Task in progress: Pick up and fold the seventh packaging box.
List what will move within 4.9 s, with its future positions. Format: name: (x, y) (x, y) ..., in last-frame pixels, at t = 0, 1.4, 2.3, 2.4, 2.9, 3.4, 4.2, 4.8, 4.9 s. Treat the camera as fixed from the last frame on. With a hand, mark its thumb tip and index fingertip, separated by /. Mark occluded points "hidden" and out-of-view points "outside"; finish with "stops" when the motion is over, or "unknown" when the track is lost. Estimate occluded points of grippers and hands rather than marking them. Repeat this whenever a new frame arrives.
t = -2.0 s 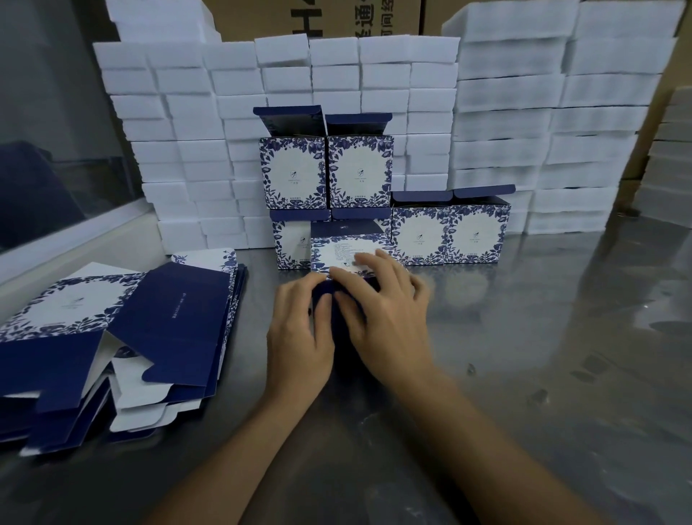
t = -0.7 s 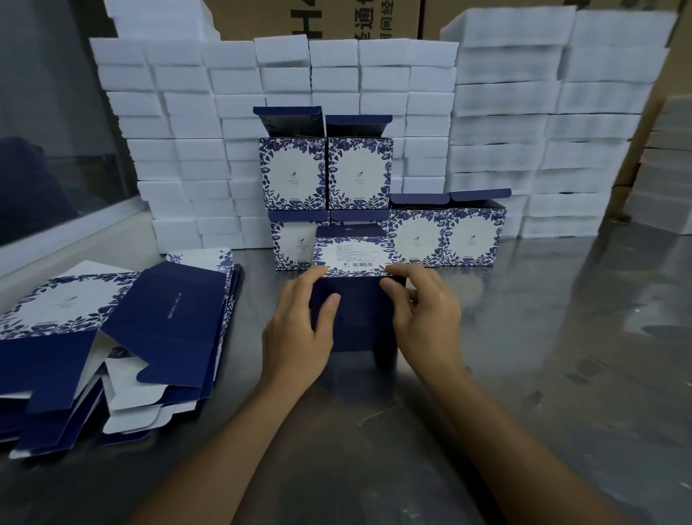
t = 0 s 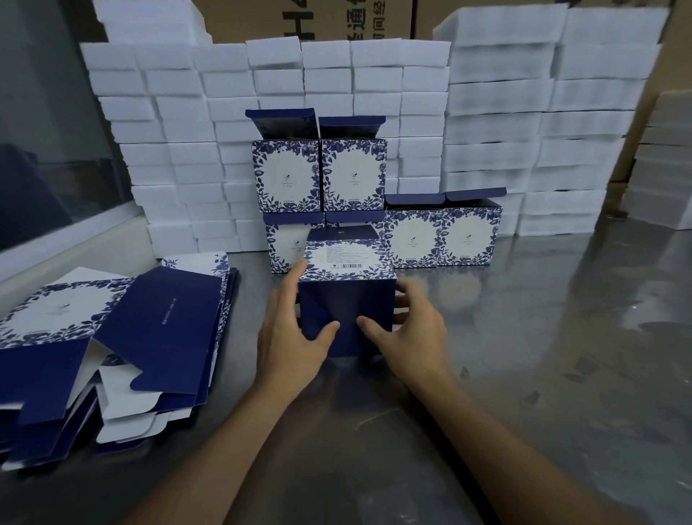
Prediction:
navy and white floral box: (347, 292) (350, 298) (367, 302) (369, 300) (340, 279) (340, 282) (362, 295) stops
left hand: (337, 323)/(305, 261) (296, 305)/(287, 281) (348, 314)/(327, 298) (355, 325)/(328, 300) (364, 338)/(298, 269) (352, 337)/(310, 268) (371, 351)/(331, 273) (381, 349)/(329, 269) (378, 340)/(321, 267)
right hand: (360, 318)/(381, 284) (369, 328)/(386, 301) (411, 273)/(380, 285) (418, 271)/(387, 289) (399, 276)/(393, 297) (375, 301)/(381, 343) (423, 288)/(433, 328) (418, 271)/(400, 288) (416, 269)/(399, 285)

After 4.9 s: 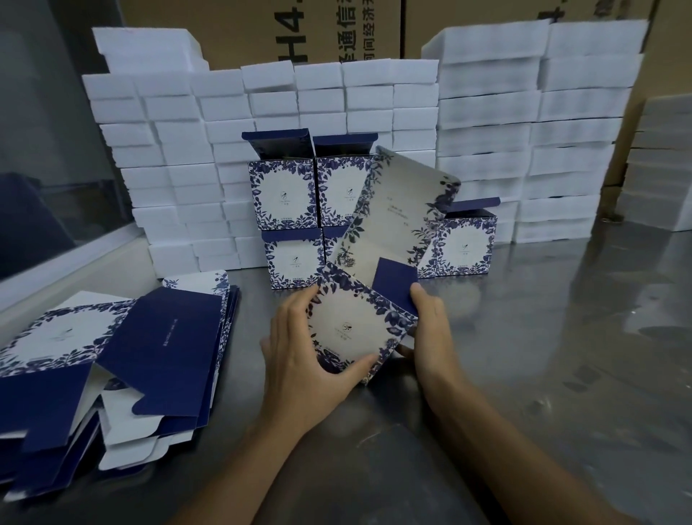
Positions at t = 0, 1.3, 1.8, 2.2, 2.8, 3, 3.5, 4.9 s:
navy and white floral box: (362, 310) (354, 337) (342, 331) (364, 311) (367, 318) (367, 317) (367, 323) (348, 324)
left hand: (377, 356)/(318, 285) (336, 320)/(332, 301) (296, 303)/(293, 319) (321, 328)/(311, 360) (305, 326)/(304, 352) (301, 315)/(304, 345) (296, 327)/(291, 351) (319, 310)/(294, 284)
right hand: (412, 284)/(396, 299) (387, 292)/(377, 275) (374, 285)/(374, 260) (393, 273)/(423, 261) (388, 291)/(401, 274) (396, 290)/(404, 273) (392, 286)/(399, 273) (402, 285)/(410, 275)

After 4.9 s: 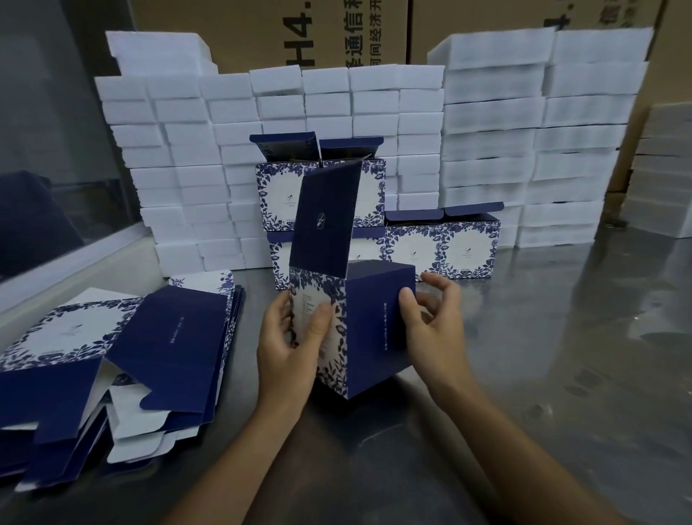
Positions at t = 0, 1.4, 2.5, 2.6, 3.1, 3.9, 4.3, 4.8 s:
left hand: (324, 310)/(299, 285) (320, 307)/(324, 292) (328, 304)/(329, 294) (327, 305)/(328, 293) (327, 306)/(328, 292) (343, 321)/(315, 277) (308, 309)/(308, 289) (357, 331)/(306, 271)
right hand: (405, 287)/(413, 277) (390, 299)/(388, 279) (376, 296)/(375, 293) (385, 294)/(380, 288) (413, 284)/(397, 285) (350, 343)/(421, 253) (395, 287)/(375, 270) (367, 309)/(372, 287)

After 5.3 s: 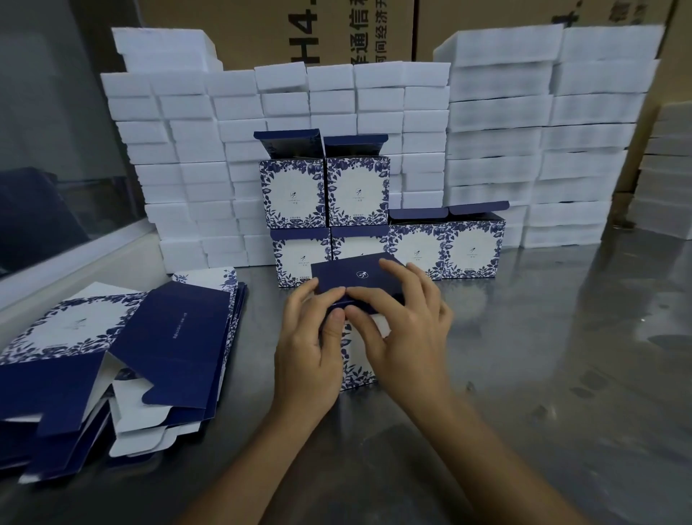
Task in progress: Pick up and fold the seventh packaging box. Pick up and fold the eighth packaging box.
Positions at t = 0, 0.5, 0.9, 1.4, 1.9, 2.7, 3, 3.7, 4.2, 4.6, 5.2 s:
navy and white floral box: (360, 319) (369, 322) (368, 321) (368, 319) (371, 310) (390, 302) (419, 283) (441, 173) (445, 158) (427, 190) (420, 186)
left hand: (335, 307)/(342, 286) (331, 304)/(342, 287) (328, 301)/(340, 285) (325, 307)/(333, 285) (355, 323)/(325, 270) (379, 341)/(360, 283) (367, 351)/(367, 357) (350, 336)/(348, 348) stops
right hand: (350, 306)/(350, 292) (367, 299)/(365, 291) (375, 296)/(382, 290) (391, 292)/(393, 286) (333, 335)/(421, 263) (356, 334)/(423, 261) (381, 317)/(469, 253) (400, 188)/(476, 135) (407, 166)/(481, 112) (390, 204)/(446, 158) (396, 272)/(409, 261)

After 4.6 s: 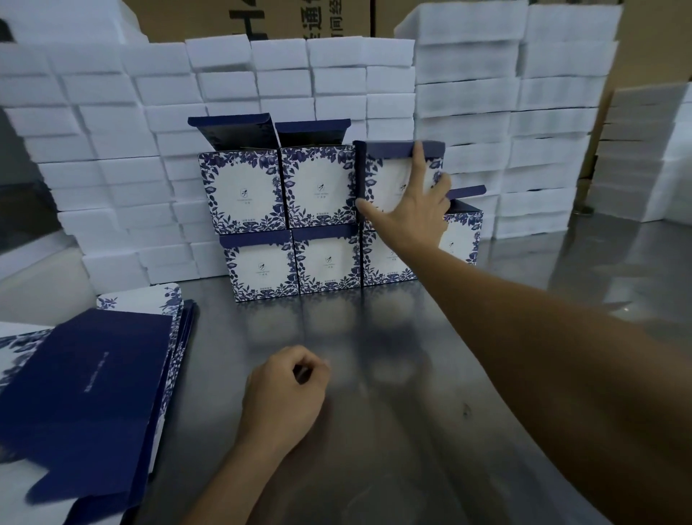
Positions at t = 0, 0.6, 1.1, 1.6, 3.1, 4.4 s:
navy and white floral box: (32, 388) (32, 388) (32, 388) (49, 419) (51, 418) (185, 333)
left hand: (324, 359)/(320, 377) (321, 361)/(320, 377) (300, 375)/(292, 379) (174, 388)/(107, 373) (125, 369)/(106, 385) (262, 375)/(298, 386)
right hand: (359, 200)/(419, 145) (370, 277)/(383, 262) (386, 313)/(390, 304) (392, 333)/(388, 335) (397, 341)/(395, 350) (359, 323)/(346, 341)

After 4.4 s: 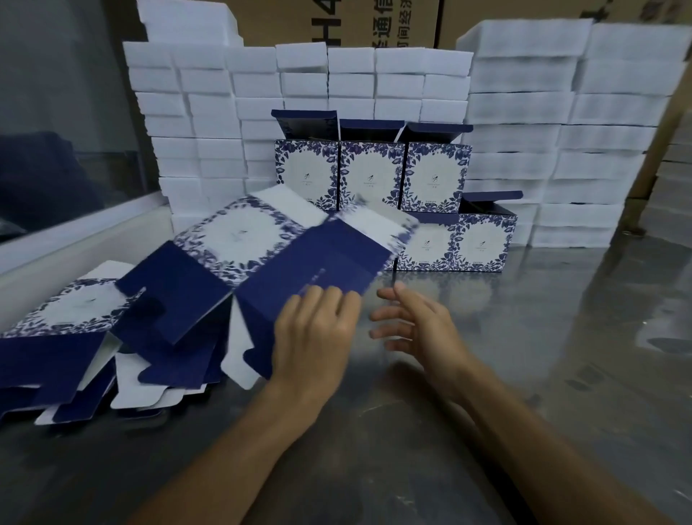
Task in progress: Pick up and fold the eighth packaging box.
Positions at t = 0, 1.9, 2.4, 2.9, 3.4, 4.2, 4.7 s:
navy and white floral box: (254, 276) (359, 286) (369, 299) (358, 289) (344, 277) (382, 283) (375, 286)
left hand: (314, 302)/(337, 318) (318, 258)/(349, 268) (358, 303)/(325, 247) (308, 298)/(310, 292) (283, 265)/(283, 263) (340, 301)/(341, 295) (340, 291)/(335, 303)
right hand: (389, 286)/(376, 300) (394, 274)/(405, 246) (379, 297)/(401, 254) (424, 280)/(449, 271) (423, 276)/(425, 264) (411, 282)/(428, 244) (449, 248)/(468, 252)

